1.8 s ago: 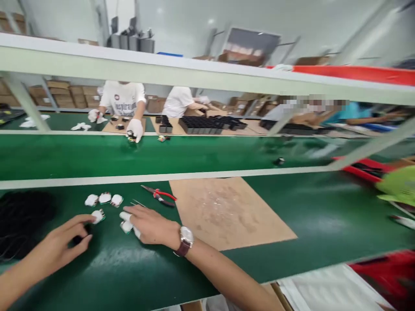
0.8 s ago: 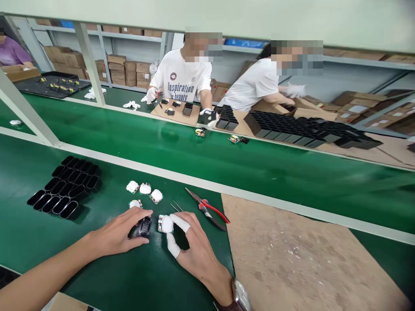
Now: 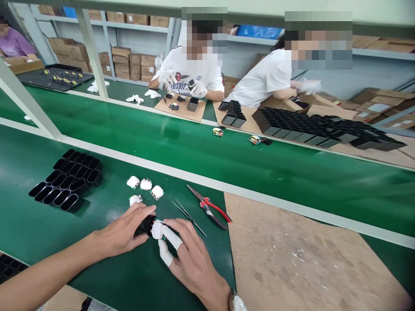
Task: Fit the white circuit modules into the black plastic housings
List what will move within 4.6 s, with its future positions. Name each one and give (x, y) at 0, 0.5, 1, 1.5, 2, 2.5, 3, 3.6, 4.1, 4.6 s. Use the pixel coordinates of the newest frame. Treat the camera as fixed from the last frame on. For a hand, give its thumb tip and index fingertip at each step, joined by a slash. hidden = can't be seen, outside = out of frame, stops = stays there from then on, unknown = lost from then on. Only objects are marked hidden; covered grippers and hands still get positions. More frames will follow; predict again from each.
black plastic housing: (147, 225) (148, 226) (157, 226) (159, 226) (149, 227) (141, 235) (139, 225) (145, 223) (165, 220) (180, 222)
white circuit module: (157, 229) (158, 229) (166, 229) (168, 229) (156, 226) (146, 235) (146, 224) (150, 221) (170, 218) hidden
metal tweezers: (189, 217) (189, 217) (189, 217) (189, 217) (189, 217) (180, 211) (170, 225) (167, 225) (180, 213) (186, 210)
left hand: (145, 230)/(156, 208) (145, 232)/(156, 208) (147, 231)/(157, 207) (147, 232)/(158, 208) (148, 237)/(159, 209) (146, 233)/(152, 232) (147, 233)/(152, 219) (148, 233)/(156, 224) (146, 234)/(156, 227) (148, 222)/(150, 219)
right hand: (168, 239)/(161, 234) (167, 238)/(160, 233) (167, 240)/(161, 235) (166, 240)/(160, 234) (160, 243)/(158, 235) (187, 214)/(183, 206) (183, 233)/(176, 238) (181, 236)/(174, 248) (192, 222)/(181, 220) (184, 219)/(173, 207)

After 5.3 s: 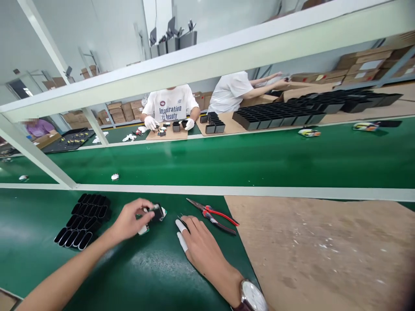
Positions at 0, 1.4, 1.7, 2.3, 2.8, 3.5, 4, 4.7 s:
black plastic housing: (155, 213) (138, 184) stops
black plastic housing: hidden hidden hidden (89, 243) (94, 250) (141, 224) (149, 235) (148, 238)
white circuit module: (115, 177) (151, 225) (146, 222) (140, 219) (140, 218) (156, 237) (157, 233) (149, 235)
left hand: (152, 211)/(152, 207) (148, 231)/(157, 220) (123, 230)/(126, 217) (82, 259)/(86, 242) (89, 259)/(91, 255) (144, 229)/(140, 233) (152, 253)/(149, 220) (149, 246)/(149, 219)
right hand: (189, 233)/(179, 226) (186, 231)/(175, 220) (182, 225)/(176, 215) (150, 214)/(146, 200) (143, 224)/(142, 216) (162, 243)/(156, 239) (172, 240)/(161, 227) (166, 245)/(160, 247)

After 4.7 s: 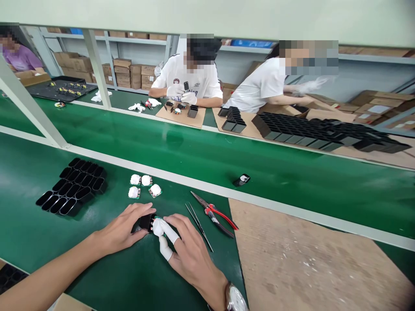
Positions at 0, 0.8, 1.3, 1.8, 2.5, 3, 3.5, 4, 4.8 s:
metal tweezers: (199, 226) (199, 226) (199, 226) (199, 226) (167, 230) stops
black plastic housing: (147, 222) (148, 224) (147, 227) (145, 232) (150, 229) stops
left hand: (144, 227)/(153, 204) (146, 230)/(155, 206) (149, 234)/(157, 208) (148, 239)/(157, 209) (149, 232)/(155, 207) (150, 234)/(156, 208) (150, 234)/(157, 210) (150, 233)/(156, 209) (151, 234)/(158, 224)
right hand: (167, 234)/(163, 236) (166, 235)/(161, 232) (164, 236)/(160, 229) (155, 238)/(153, 231) (181, 231)/(172, 232) (183, 233)/(177, 243) (181, 237)/(174, 247) (178, 234)/(172, 243) (182, 237)/(175, 246)

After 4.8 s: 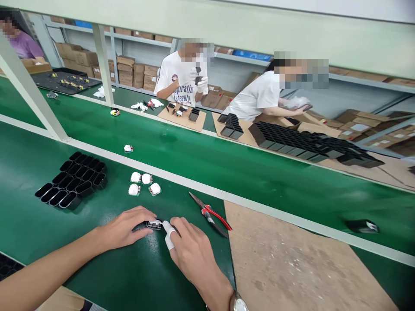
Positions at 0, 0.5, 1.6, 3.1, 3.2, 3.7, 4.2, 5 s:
metal tweezers: (167, 225) (175, 212) (182, 206) (190, 216) stops
black plastic housing: (151, 225) (172, 227) (149, 150) (246, 184) stops
white circuit module: (155, 223) (165, 224) hidden (249, 182) stops
black plastic housing: hidden hidden hidden (122, 190) (137, 204) (147, 211) (149, 219) (151, 220)
white circuit module: (128, 149) (128, 149) (128, 149) (163, 225) (164, 223) (175, 217) (166, 222) (163, 223)
left hand: (151, 230)/(158, 220) (147, 232)/(158, 228) (139, 147)/(138, 145) (122, 199)/(120, 199) (137, 212)/(135, 211) (147, 225)/(155, 197) (147, 224)/(158, 199) (149, 225)/(162, 202)
right hand: (181, 234)/(173, 242) (183, 218)/(176, 212) (186, 213)/(179, 207) (161, 228)/(158, 219) (165, 227)/(159, 220) (174, 221)/(173, 208) (169, 229)/(166, 215) (169, 231)/(164, 225)

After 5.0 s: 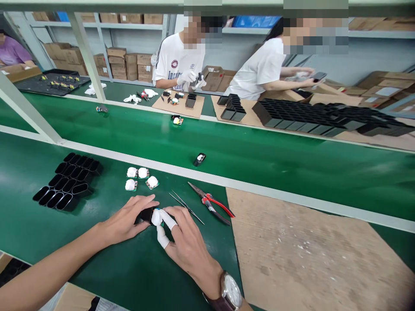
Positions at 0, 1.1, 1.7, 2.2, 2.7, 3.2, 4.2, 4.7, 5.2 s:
metal tweezers: (187, 207) (180, 202) (166, 215) (164, 216) (163, 215) (168, 206) (183, 201) (190, 197) (191, 205)
black plastic housing: (147, 214) (149, 211) (150, 217) (147, 217) (146, 218) (147, 217) (166, 211) (140, 144) (163, 152)
white circuit module: (156, 217) (150, 208) (152, 214) (152, 215) (151, 215) (150, 214) (144, 161) (141, 141) (163, 148)
white circuit module: outside outside outside outside outside outside outside (97, 155) (146, 167)
left hand: (147, 219)/(156, 195) (146, 218)/(149, 190) (149, 222)/(154, 196) (150, 222)/(154, 198) (150, 222)/(153, 199) (149, 223)/(153, 201) (147, 196)/(144, 196) (138, 143)/(134, 135) (143, 167)/(143, 154)
right hand: (165, 223)/(159, 219) (183, 208)/(179, 200) (182, 220)/(177, 229) (176, 222)/(172, 232) (176, 218)/(169, 221) (182, 212)/(174, 208) (184, 208)/(176, 197) (192, 205)/(181, 198) (182, 205)/(176, 197)

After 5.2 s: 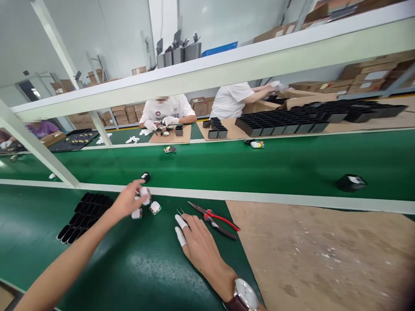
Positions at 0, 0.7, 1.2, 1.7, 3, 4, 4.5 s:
black plastic housing: hidden (94, 224) (147, 230) (148, 235) (150, 242) stops
white circuit module: (145, 194) (153, 235) (160, 232) (154, 224) (144, 230) (137, 229) (141, 229)
left hand: (146, 196)/(144, 184) (102, 226)/(99, 228) (159, 243)/(152, 231) (153, 256)/(152, 218) (158, 252)/(160, 230) stops
right hand: (183, 227)/(177, 219) (168, 246)/(160, 243) (185, 248)/(168, 237) (169, 238)/(164, 221) (167, 249)/(158, 230) (166, 249)/(158, 228) (165, 250)/(158, 231)

